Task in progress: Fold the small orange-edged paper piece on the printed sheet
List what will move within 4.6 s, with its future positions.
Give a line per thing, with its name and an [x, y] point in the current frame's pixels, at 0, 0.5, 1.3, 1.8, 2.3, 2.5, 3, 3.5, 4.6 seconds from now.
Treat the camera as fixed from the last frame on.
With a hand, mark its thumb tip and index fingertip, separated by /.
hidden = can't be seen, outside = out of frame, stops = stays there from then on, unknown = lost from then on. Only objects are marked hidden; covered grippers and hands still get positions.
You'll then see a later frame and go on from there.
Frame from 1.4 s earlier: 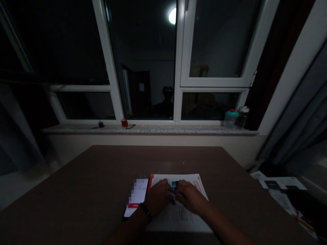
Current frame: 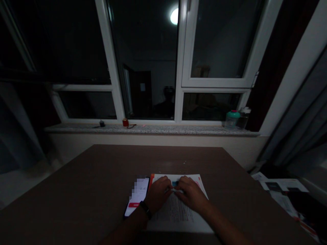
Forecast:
left hand: [170, 190]/[171, 191] [170, 196]/[172, 193] [170, 197]/[174, 191] [172, 196]/[171, 192] [168, 193]/[168, 195] [168, 193]/[169, 190] [168, 194]/[171, 184] [167, 194]/[170, 186] [168, 191]/[170, 191]
right hand: [177, 193]/[176, 192] [177, 197]/[177, 197] [176, 196]/[176, 192] [176, 197]/[173, 189] [179, 193]/[175, 188] [179, 192]/[174, 185] [179, 191]/[177, 185] [180, 191]/[177, 186] [179, 190]/[178, 192]

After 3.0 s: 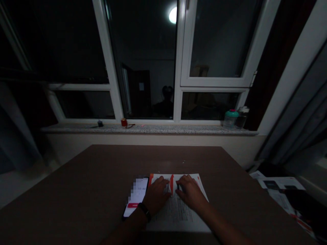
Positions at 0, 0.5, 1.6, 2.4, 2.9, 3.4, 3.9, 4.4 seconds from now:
small orange-edged folded paper: [172, 186] [172, 186] [172, 187] [173, 190] stops
left hand: [167, 194]/[170, 184] [166, 194]/[169, 186] [168, 191]/[170, 191] [169, 195]/[170, 193] [166, 195]/[170, 193] [166, 196]/[169, 193] [166, 196]/[168, 194] [169, 195]/[171, 192]
right hand: [178, 191]/[176, 185] [179, 191]/[176, 186] [179, 190]/[178, 192] [180, 194]/[177, 194] [177, 197]/[177, 195] [178, 197]/[177, 194] [180, 196]/[178, 192] [179, 189]/[176, 188]

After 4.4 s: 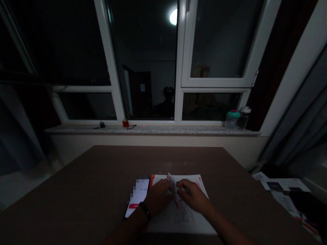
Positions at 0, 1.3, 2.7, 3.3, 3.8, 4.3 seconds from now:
left hand: [170, 196]/[172, 193] [169, 195]/[171, 184] [169, 195]/[172, 190] [170, 194]/[172, 194] [169, 194]/[172, 192] [169, 191]/[172, 195]
right hand: [180, 190]/[178, 189] [181, 195]/[179, 186] [181, 192]/[181, 192] [180, 196]/[180, 196] [180, 193]/[180, 193] [180, 198]/[179, 197]

